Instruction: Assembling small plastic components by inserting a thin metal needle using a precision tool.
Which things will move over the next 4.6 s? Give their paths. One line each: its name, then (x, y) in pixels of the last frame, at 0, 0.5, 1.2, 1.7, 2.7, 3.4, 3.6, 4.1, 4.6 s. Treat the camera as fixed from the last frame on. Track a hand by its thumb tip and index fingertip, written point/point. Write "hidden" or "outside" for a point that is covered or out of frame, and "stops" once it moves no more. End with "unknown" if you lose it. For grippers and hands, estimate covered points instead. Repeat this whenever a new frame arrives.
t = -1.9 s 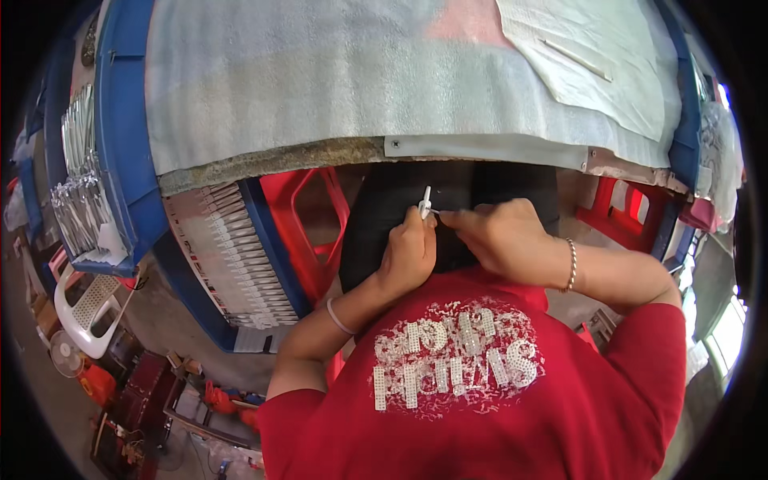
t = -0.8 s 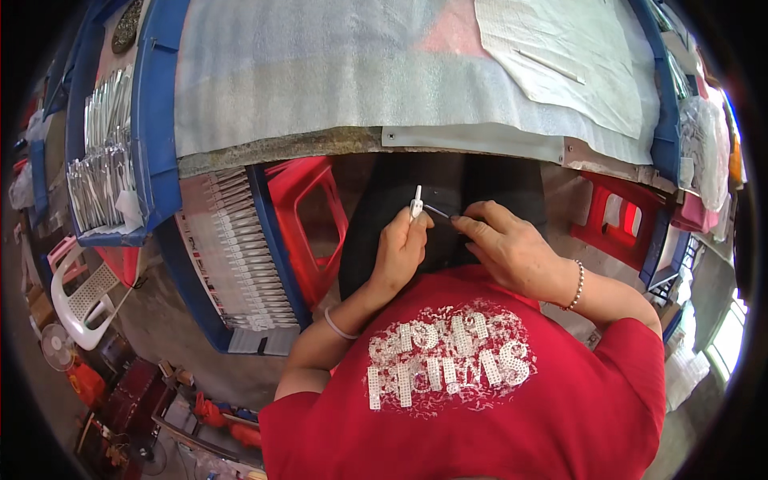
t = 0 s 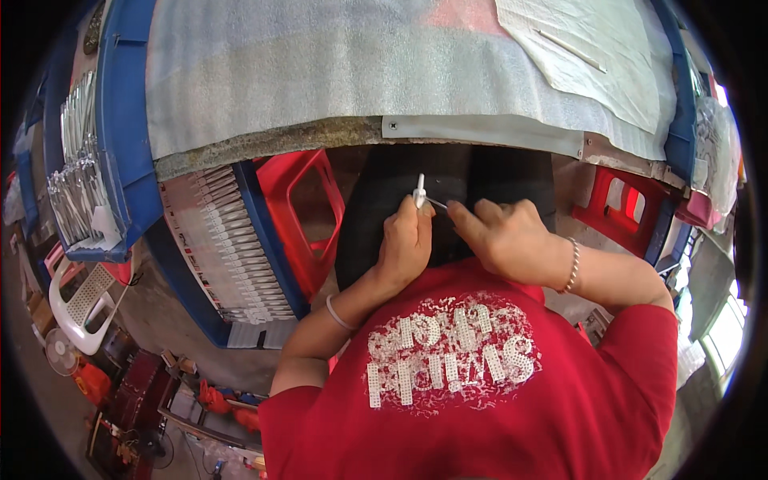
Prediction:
right hand: (473, 233)/(457, 209) (473, 231)/(449, 205) (486, 239)/(470, 215) (470, 235)/(455, 213) (482, 241)/(466, 213) (457, 227)/(452, 212) (467, 231)/(450, 209) (468, 223)/(445, 197) (451, 207)/(442, 190)

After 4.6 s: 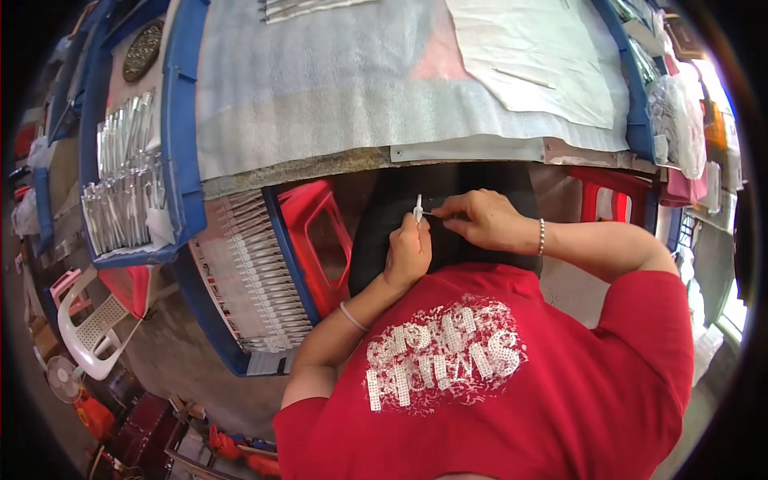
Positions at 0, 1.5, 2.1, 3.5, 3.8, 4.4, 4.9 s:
silver drawing compass: (418, 215) (432, 229) (425, 231) (416, 237) (414, 239) (410, 238) (413, 226)
small screwdriver with wrapped handle: (442, 216) (458, 213) (458, 213) (458, 213) (458, 213) (458, 213) (480, 228)
left hand: (422, 222)/(423, 224) (428, 236)/(426, 231) (419, 238)/(421, 231) (408, 248)/(409, 237) (407, 252)/(407, 243) (398, 238)/(426, 229) (416, 237)/(426, 240)
right hand: (448, 223)/(439, 210) (421, 259)/(432, 271) (414, 258)/(424, 272) (404, 267)/(419, 283) (405, 271)/(421, 287) (417, 257)/(416, 270) (479, 248)/(476, 219)

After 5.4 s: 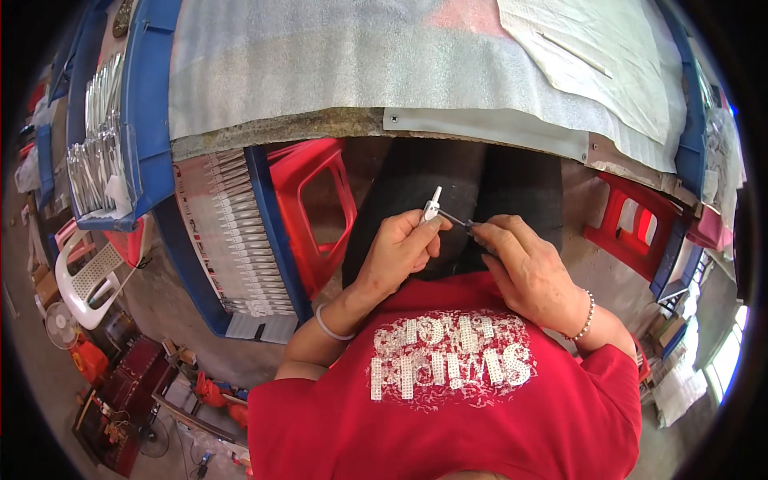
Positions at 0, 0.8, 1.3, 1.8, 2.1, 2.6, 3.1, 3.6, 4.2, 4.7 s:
silver drawing compass: (430, 212) (430, 204) (426, 201) (425, 203) (429, 207) (424, 199) (424, 200) (428, 199) (429, 225) (435, 235)
small screwdriver with wrapped handle: (474, 229) (457, 212) (466, 212) (463, 220) (454, 216) (440, 206) (435, 207) (458, 216) (485, 236) (485, 236)
left hand: (437, 223)/(449, 230) (435, 211)/(428, 215) (430, 210)/(428, 213) (431, 212)/(438, 224) (433, 215)/(434, 220) (434, 209)/(430, 213) (432, 210)/(427, 215) (432, 209)/(434, 211) (427, 238)/(437, 232) (471, 261)/(468, 244)
right hand: (492, 259)/(481, 226) (469, 235)/(456, 213) (462, 225)/(455, 207) (491, 247)/(473, 217) (473, 238)/(462, 217) (474, 236)/(450, 207) (468, 240)/(447, 211) (470, 227)/(457, 212) (698, 161)/(698, 160) (487, 280)/(479, 261)

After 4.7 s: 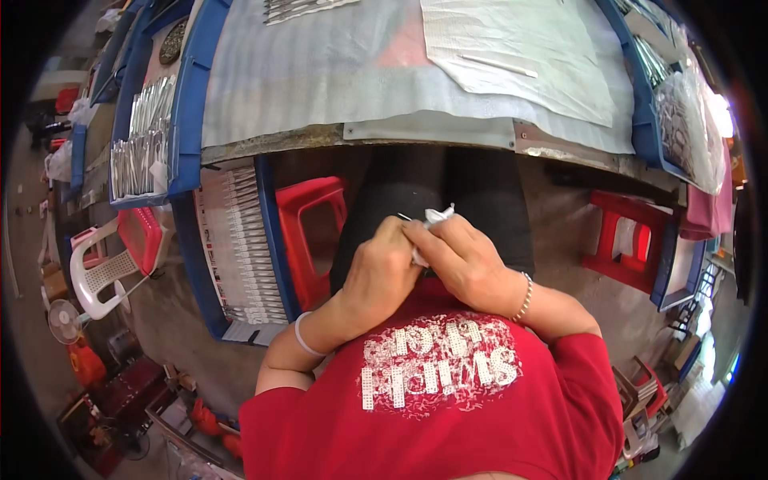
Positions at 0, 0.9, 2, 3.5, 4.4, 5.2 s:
silver drawing compass: (396, 232) (407, 246) (411, 242) (411, 250) (378, 242) hidden
small white wiping cloth: (433, 222) (414, 216) (430, 205) (446, 190) hidden hidden
left hand: (424, 249)/(418, 232) (405, 260)/(403, 246) (398, 255)/(398, 241) (401, 256)/(417, 275) (375, 247)/(399, 237) (249, 289)/(214, 266)
right hand: (435, 260)/(417, 234) (438, 226)/(441, 218) (438, 226)/(439, 218) (447, 229)/(445, 216) (677, 138)/(677, 132) (273, 266)/(263, 267)

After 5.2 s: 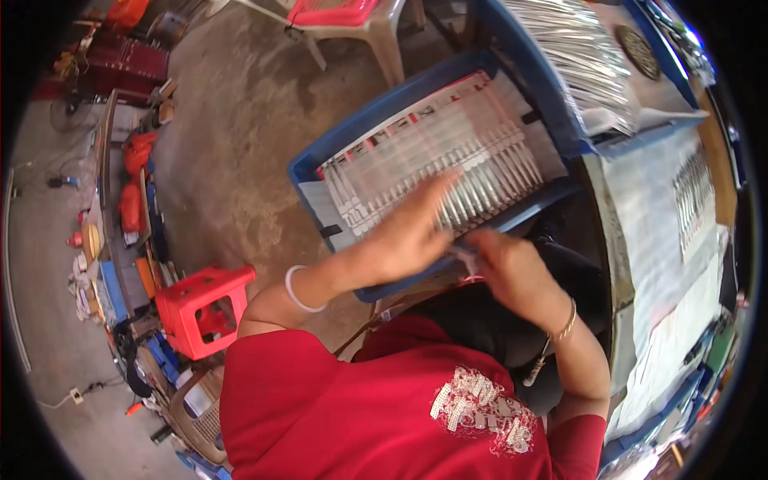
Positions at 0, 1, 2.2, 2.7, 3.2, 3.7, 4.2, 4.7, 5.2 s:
small screwdriver with wrapped handle: (536, 367) hidden (532, 367) (520, 351) (548, 388) hidden hidden (528, 360) (542, 331)
left hand: (438, 236)/(453, 178) (320, 200)/(314, 173) unknown
right hand: (483, 261)/(475, 247) (365, 182)/(369, 175) (539, 378)/(544, 373) (511, 366)/(528, 361) (541, 399)/(549, 391) unknown

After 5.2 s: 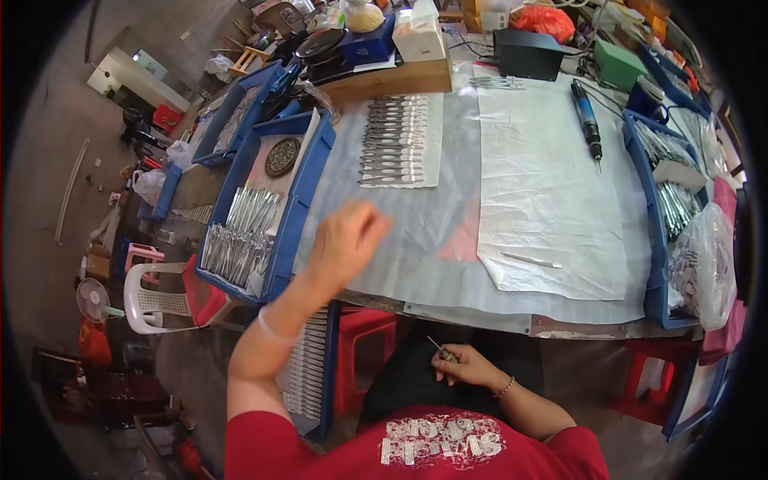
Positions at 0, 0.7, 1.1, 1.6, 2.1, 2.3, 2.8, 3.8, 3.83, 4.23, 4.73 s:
small screwdriver with wrapped handle: (448, 355) (449, 358) (456, 357) (457, 358) (463, 384) (461, 380) (456, 380) (453, 372) (461, 376) (444, 367) (452, 377)
silver drawing compass: hidden (394, 143) (400, 297) (432, 394) (430, 371) (434, 370) (436, 371) (440, 365) stops
left hand: (381, 230)/(371, 227) (381, 146)/(387, 142) (389, 304)/(401, 291) (429, 398)/(439, 403) (434, 372)/(443, 381) (437, 373)/(446, 381) (438, 376)/(442, 385) (441, 373)/(437, 376) stops
right hand: (434, 363)/(435, 368) (436, 366)/(436, 371) (447, 367)/(452, 363) (449, 357)/(444, 362) (469, 398)/(470, 375) (468, 401)/(465, 382) (465, 393)/(463, 379) (460, 389)/(453, 372) (459, 387)/(453, 371) (461, 390)/(447, 368) (459, 396)/(455, 377)

